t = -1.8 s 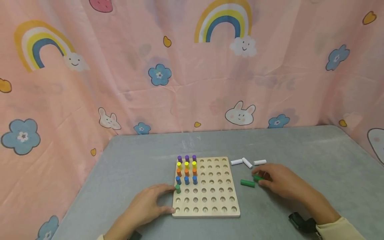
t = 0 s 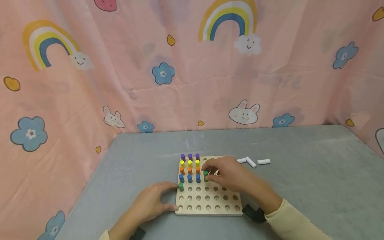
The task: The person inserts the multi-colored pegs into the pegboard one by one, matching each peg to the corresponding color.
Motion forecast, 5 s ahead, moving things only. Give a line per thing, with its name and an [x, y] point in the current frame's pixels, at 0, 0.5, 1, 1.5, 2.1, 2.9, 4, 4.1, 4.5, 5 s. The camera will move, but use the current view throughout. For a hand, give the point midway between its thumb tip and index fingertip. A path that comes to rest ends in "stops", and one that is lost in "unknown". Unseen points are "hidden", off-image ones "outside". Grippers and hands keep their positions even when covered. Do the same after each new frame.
green peg: [206, 175] [190, 183] [189, 187] stops
green peg: [251, 183] [251, 183] [251, 183] [251, 183] [251, 183] [249, 181] [246, 176] [246, 176] [232, 174] [214, 176]
right hand: [210, 174] [194, 183] [193, 186] [220, 185] [247, 180] [248, 181] [249, 177] [248, 177] [235, 174] [217, 176]

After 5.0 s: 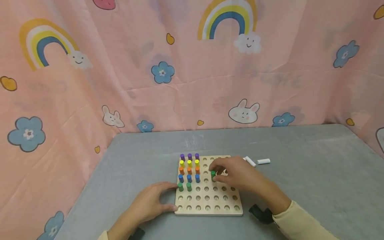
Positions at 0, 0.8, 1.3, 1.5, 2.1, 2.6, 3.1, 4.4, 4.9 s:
green peg: [214, 175] [197, 185] stops
white peg: [264, 161] [264, 161] [264, 161] [264, 161] [264, 161] [263, 162] [262, 163] [190, 186] [178, 193]
right hand: [217, 176] [201, 186] [202, 187] [208, 181] [256, 156] [263, 162] [263, 164] [194, 187] [184, 193]

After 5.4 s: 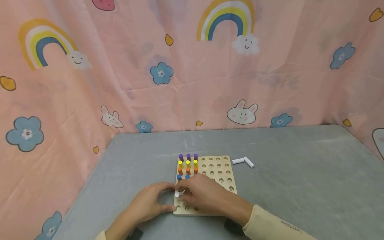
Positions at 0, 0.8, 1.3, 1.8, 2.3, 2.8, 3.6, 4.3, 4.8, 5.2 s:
white peg: [249, 162] [249, 162] [249, 162] [248, 160] [249, 161] [248, 159] [246, 157] [216, 168] [195, 185] [188, 191]
right hand: [184, 194] [234, 166] [252, 157] [251, 161] [251, 160] [252, 157] [249, 158] [220, 169] [200, 184] [192, 191]

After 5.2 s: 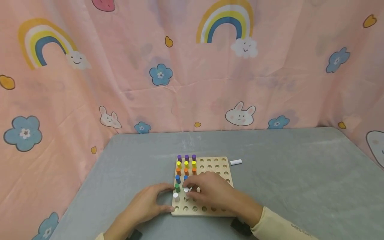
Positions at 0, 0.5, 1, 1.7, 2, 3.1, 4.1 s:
right hand: [191, 191] [188, 195] [189, 197] [219, 173] [233, 164] [237, 164] [238, 156]

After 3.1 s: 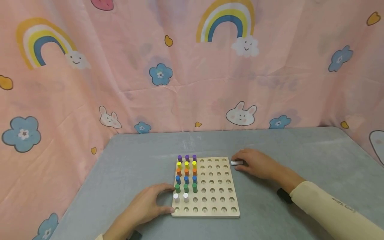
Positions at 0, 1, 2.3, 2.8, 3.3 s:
white peg: [237, 163] [236, 156] [206, 180] [196, 192] [194, 197]
right hand: [238, 164] [239, 157] [210, 180] [201, 192] [198, 197]

